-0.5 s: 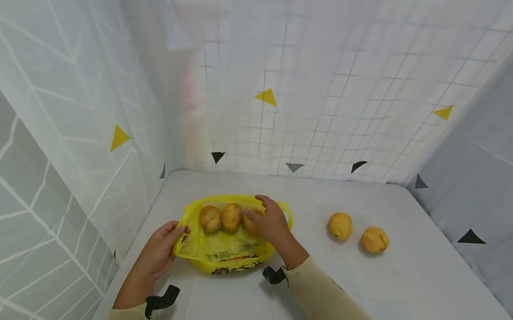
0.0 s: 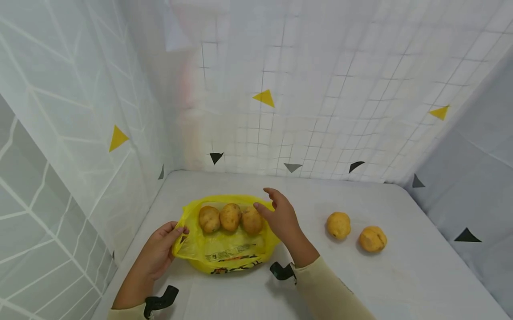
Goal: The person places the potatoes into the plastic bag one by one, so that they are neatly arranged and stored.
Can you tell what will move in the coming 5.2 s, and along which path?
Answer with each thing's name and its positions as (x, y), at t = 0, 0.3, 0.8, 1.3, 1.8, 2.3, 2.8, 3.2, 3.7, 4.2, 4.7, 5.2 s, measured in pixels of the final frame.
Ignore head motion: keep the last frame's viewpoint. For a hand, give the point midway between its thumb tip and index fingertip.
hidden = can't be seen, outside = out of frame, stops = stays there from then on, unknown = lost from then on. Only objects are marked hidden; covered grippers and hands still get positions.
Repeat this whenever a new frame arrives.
right hand: (264, 196) (274, 191) (293, 191) (318, 194) (342, 199) (370, 208) (388, 219) (392, 224) unknown

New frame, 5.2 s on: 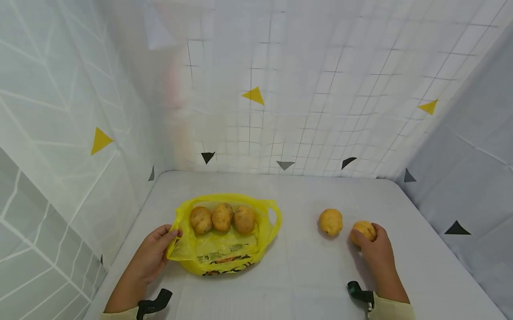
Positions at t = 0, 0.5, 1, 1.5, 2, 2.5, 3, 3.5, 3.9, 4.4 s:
yellow potato with a dark crease: (363, 234) (364, 234) (364, 233) (364, 231) (364, 227) (358, 222) (339, 215) (313, 217) (290, 216) (275, 211)
right hand: (372, 227) (373, 225) (375, 225) (375, 223) (377, 219) (371, 214) (350, 207) (322, 207) (297, 207) (282, 201)

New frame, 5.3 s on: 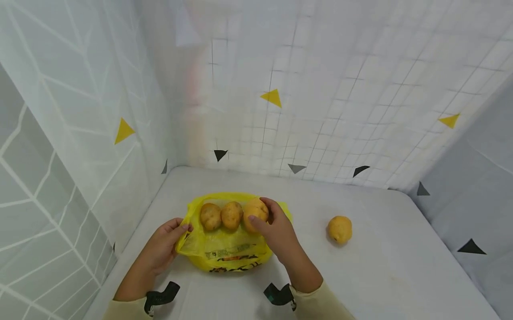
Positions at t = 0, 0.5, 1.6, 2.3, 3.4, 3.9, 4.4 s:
yellow potato with a dark crease: (256, 215) (234, 225) (223, 240) stops
right hand: (260, 206) (237, 218) (225, 234) (228, 232) (257, 204) (294, 195) (331, 201)

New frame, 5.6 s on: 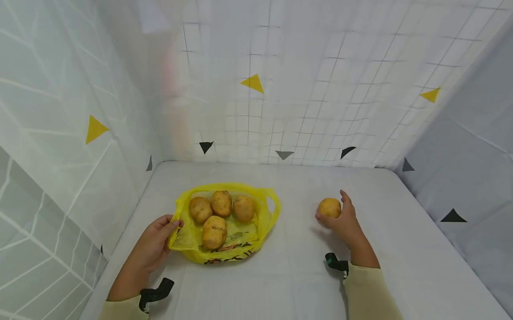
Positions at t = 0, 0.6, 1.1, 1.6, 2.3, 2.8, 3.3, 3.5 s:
yellow potato: (329, 211) (329, 210) (329, 209) (327, 206) (320, 201) (311, 198) (290, 192) (273, 194)
right hand: (335, 202) (334, 205) (334, 204) (332, 200) (325, 196) (316, 192) (293, 189) (276, 191)

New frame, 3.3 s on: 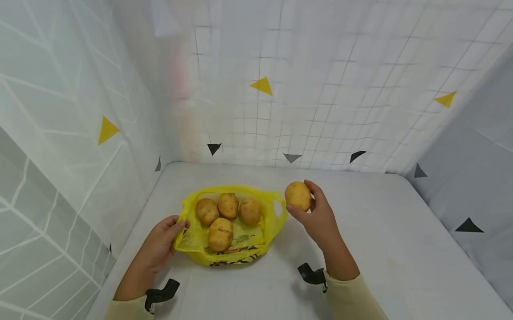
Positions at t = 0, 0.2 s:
yellow potato: (298, 196) (281, 197)
right hand: (301, 193) (283, 195)

